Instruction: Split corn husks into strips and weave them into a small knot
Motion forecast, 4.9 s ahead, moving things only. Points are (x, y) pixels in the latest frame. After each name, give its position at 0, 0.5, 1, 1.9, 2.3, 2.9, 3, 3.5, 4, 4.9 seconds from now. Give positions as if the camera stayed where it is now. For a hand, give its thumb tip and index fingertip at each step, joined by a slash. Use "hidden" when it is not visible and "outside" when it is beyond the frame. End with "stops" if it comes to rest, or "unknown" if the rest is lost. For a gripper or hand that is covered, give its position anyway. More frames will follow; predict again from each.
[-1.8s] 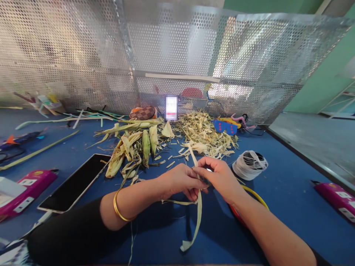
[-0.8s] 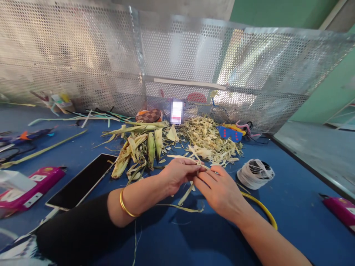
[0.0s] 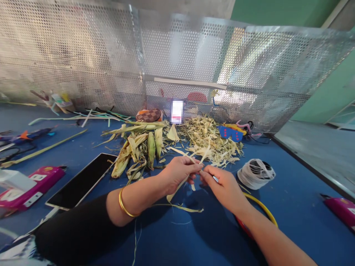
woven corn husk strips: (199, 168) (200, 168) (204, 172) (204, 175) (201, 169) (206, 181) (206, 183) (203, 174) (200, 165) (197, 166)
left hand: (205, 166)/(204, 168) (200, 164)/(201, 165) (212, 171)/(205, 176) (210, 177)/(206, 184) (205, 171)/(202, 176) (209, 185)/(205, 194) (209, 188)/(208, 195) (210, 170)/(207, 177) (202, 162)/(204, 166) (205, 167)/(201, 166)
right hand: (202, 172)/(204, 183) (202, 173)/(206, 188) (209, 164)/(210, 170) (209, 162)/(211, 172) (209, 161)/(210, 172) (206, 167)/(208, 175) (205, 167)/(207, 175) (210, 167)/(208, 169) (210, 172)/(199, 168) (206, 173)/(198, 164)

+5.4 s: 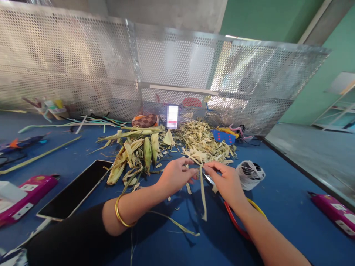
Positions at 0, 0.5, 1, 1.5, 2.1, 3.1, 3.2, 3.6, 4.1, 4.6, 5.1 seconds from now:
woven corn husk strips: (200, 169) (199, 171) (197, 174) (196, 176) (198, 186) (187, 168) (186, 168) (189, 170) (195, 171) (196, 172) (192, 171)
left hand: (198, 169)/(195, 165) (200, 169)/(199, 175) (201, 170)/(200, 177) (200, 173)/(199, 178) (206, 185)/(203, 195) (187, 160)/(192, 164) (188, 159)/(193, 164) (199, 168)/(198, 173) (197, 163)/(199, 173) (197, 170)/(198, 171) (194, 163)/(192, 166)
right hand: (204, 168)/(202, 171) (204, 170)/(200, 171) (204, 173)/(199, 171) (204, 171)/(200, 169) (200, 169)/(197, 176) (191, 187)/(189, 187) (192, 186)/(186, 182) (187, 187)/(182, 185) (203, 168)/(203, 171) (200, 168)/(201, 173) (199, 172)/(196, 174)

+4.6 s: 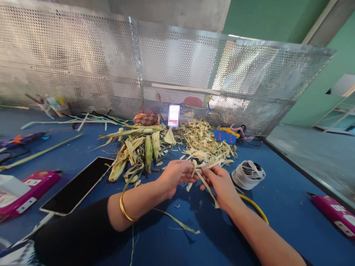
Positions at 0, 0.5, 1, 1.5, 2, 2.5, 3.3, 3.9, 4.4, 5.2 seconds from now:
woven corn husk strips: (197, 170) (192, 170) (192, 172) (199, 169) (197, 169) (199, 166) (197, 160) (197, 164) (198, 166) (198, 170)
left hand: (198, 168)/(199, 170) (195, 162)/(193, 165) (198, 166)/(194, 168) (205, 172)/(202, 174) (198, 168)/(197, 168) (197, 168)/(196, 166) (193, 161)/(195, 158) (196, 165)/(196, 165) (196, 165)/(196, 166) (198, 173)/(199, 176)
right hand: (201, 167)/(202, 172) (199, 171)/(196, 172) (197, 178)/(190, 177) (203, 169)/(202, 172) (201, 170)/(201, 168) (212, 169)/(208, 167) (211, 166)/(210, 165) (224, 156)/(223, 157) (226, 155)/(224, 158) (201, 171)/(203, 179)

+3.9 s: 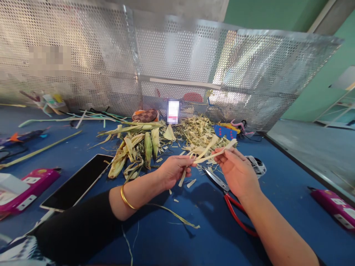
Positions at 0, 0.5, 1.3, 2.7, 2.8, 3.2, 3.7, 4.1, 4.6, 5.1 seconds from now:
woven corn husk strips: (197, 160) (197, 162) (198, 166) (203, 183) (202, 183) (198, 174) (198, 173) (192, 168) stops
left hand: (196, 161)/(195, 161) (196, 161)/(196, 162) (198, 169)/(199, 172) (211, 182)/(206, 189) (211, 185)/(205, 190) (207, 174)/(201, 180) (205, 176)/(199, 180) (197, 165)/(194, 167) stops
right hand: (224, 151)/(223, 153) (226, 151)/(224, 153) (201, 167)/(203, 175) (209, 155)/(209, 161) (209, 156)/(209, 161) (210, 156)/(208, 157) (206, 165)/(208, 173) (197, 177)/(188, 176) (192, 187)/(189, 190) (190, 192)/(183, 189)

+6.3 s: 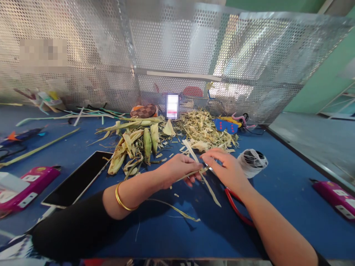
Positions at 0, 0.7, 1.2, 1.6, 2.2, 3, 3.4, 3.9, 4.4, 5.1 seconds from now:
woven corn husk strips: (200, 168) (200, 179) (199, 171) (197, 165) (194, 163) (197, 162) (199, 164) (196, 164) (199, 168) (201, 175)
left hand: (210, 166)/(203, 176) (208, 179)/(206, 184) (207, 168)/(202, 175) (203, 161)/(198, 168) (201, 159)/(198, 160) (200, 158)/(198, 161) (198, 161)/(197, 164) (203, 162)/(198, 169) (204, 167)/(201, 174) (208, 177)/(206, 184)
right hand: (204, 158)/(202, 161) (198, 159)/(199, 165) (204, 163)/(206, 171) (208, 157)/(204, 157) (197, 175)/(192, 178) (198, 164)/(201, 173) (204, 169)/(208, 176) (201, 158)/(202, 166) (209, 152)/(211, 164) (201, 157)/(200, 163)

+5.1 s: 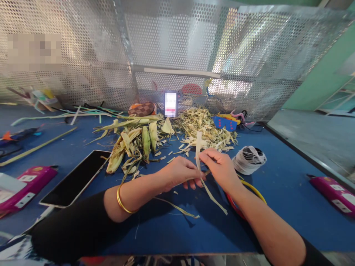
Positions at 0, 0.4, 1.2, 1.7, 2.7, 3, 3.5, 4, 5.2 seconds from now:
woven corn husk strips: (200, 173) (197, 162) (191, 160) (192, 160) (197, 172) (199, 168) (189, 155) (186, 157) (199, 158)
left hand: (207, 175)/(205, 182) (202, 158)/(200, 166) (198, 154)/(196, 157) (198, 158)/(195, 157) (203, 182)/(198, 189) (202, 168)/(200, 177) (191, 151)/(196, 154) (192, 148)/(195, 155) (202, 160)/(197, 162)
right hand: (200, 154)/(198, 161) (212, 146)/(212, 162) (195, 168)/(186, 166) (195, 175)/(189, 177) (193, 163)/(194, 163) (206, 156)/(205, 158) (196, 165)/(194, 164) (190, 170)/(182, 168) (199, 153)/(202, 160)

